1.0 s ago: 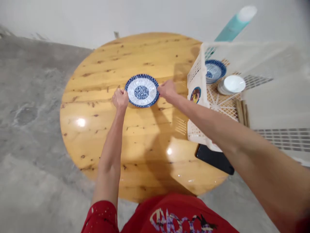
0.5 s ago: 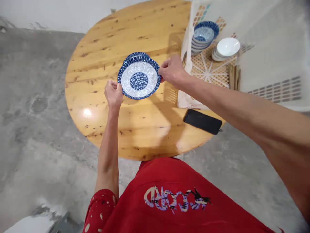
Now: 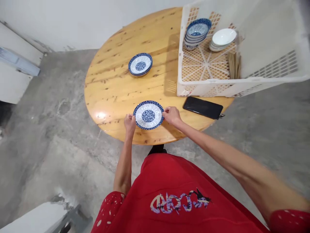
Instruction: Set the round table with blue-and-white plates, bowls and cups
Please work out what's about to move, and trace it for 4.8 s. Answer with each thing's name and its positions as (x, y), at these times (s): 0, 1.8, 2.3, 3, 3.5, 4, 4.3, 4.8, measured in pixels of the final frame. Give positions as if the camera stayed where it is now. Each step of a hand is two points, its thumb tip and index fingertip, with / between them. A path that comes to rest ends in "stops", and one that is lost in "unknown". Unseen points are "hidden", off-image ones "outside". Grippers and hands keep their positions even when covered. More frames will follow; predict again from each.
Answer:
blue-and-white plate: (149, 115) (140, 115) (141, 115) (134, 116) (133, 114) stops
left hand: (133, 117)/(133, 118) (128, 116)/(128, 116) (128, 116)/(128, 116) (121, 116)/(122, 116) (123, 111)/(123, 114) (120, 111)/(122, 114) (118, 112)/(119, 115) (123, 113)/(121, 117)
right hand: (164, 114)/(164, 115) (154, 116)/(152, 116) unknown

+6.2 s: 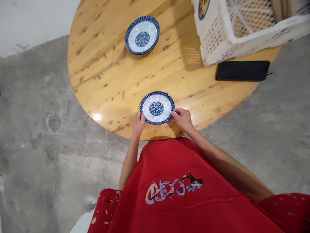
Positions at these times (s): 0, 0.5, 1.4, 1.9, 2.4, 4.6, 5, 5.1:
blue-and-white plate: (142, 36) (142, 36) (142, 36) (140, 41) hidden (105, 70) (99, 90) (100, 89)
right hand: (171, 112)/(170, 114) (169, 111)/(170, 116) (171, 62)/(168, 66) (151, 41)/(157, 40) unknown

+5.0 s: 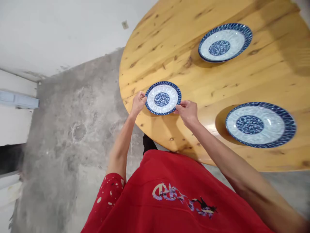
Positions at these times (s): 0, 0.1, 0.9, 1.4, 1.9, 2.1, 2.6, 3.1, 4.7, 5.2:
blue-and-white plate: (224, 44) (224, 44) (224, 44) (224, 44) (224, 44) (224, 44) (224, 44) (224, 44) (224, 41) (200, 43)
left hand: (146, 98)/(144, 98) (147, 97)/(145, 96) (147, 91)/(147, 91) (147, 90)/(146, 91) (146, 89)/(145, 93) (144, 90)/(143, 93) (146, 94)/(145, 96) (145, 92)/(144, 95) (203, 39)/(205, 40) (177, 42)/(179, 38)
right hand: (175, 107)/(176, 105) (174, 108)/(174, 106) (166, 109)/(166, 108) (165, 109)/(165, 108) (172, 110)/(170, 111) (174, 111)/(173, 114) (167, 109)/(166, 110) (166, 109)/(164, 109) unknown

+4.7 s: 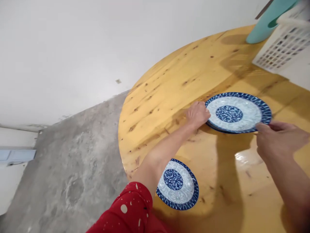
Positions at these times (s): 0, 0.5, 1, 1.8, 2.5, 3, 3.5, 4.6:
blue-and-white plate: (234, 113) (211, 126) (126, 152) (124, 118) (140, 106) (143, 102) stops
left hand: (206, 108)/(208, 109) (182, 120)/(183, 115) (120, 142)/(122, 139) (121, 111)/(122, 111) (140, 96)/(142, 96) (147, 93)/(150, 94) (147, 94)/(146, 96) unknown

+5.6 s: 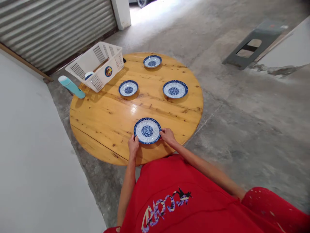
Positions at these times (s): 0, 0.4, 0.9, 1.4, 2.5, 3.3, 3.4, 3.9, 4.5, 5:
blue-and-white plate: (128, 89) (128, 89) (128, 89) (128, 89) hidden (112, 115) (105, 121) (101, 122) stops
left hand: (138, 136)/(138, 140) (138, 137)/(139, 141) (138, 136)/(138, 139) (127, 134)/(129, 135) (124, 104)/(126, 105) (102, 121)/(105, 123) (95, 125)/(97, 127) (91, 124)/(89, 127) (92, 124)/(91, 127) (92, 120)/(91, 123)
right hand: (161, 134)/(159, 135) (162, 134)/(160, 135) (162, 133)/(160, 134) (167, 128)/(164, 128) unknown

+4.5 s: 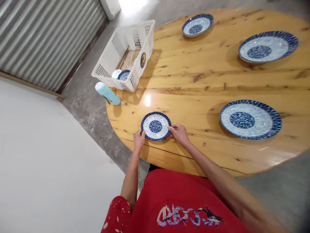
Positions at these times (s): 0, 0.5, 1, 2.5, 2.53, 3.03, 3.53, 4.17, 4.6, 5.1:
blue-and-white plate: (248, 120) (248, 120) (248, 120) (248, 120) (248, 120) (248, 120) (252, 117) (254, 119) (252, 122) (246, 123)
blue-and-white plate: (156, 126) (157, 124) (152, 124) stops
left hand: (145, 131)/(145, 135) (144, 126)/(143, 130) (140, 123)/(139, 128) (133, 125)/(135, 128) (132, 125)/(134, 128) (131, 128)/(133, 129) (138, 133)/(139, 134) (142, 130)/(142, 131) (142, 131)/(144, 133) (142, 132)/(143, 134)
right hand: (168, 127)/(170, 130) (170, 130)/(168, 132) (165, 132)/(161, 133) (179, 133)/(176, 136) (183, 134)/(179, 137) (236, 137)/(236, 137) (244, 131)/(247, 131) (246, 133)/(250, 133) (244, 137)/(248, 136) (241, 139)/(244, 137)

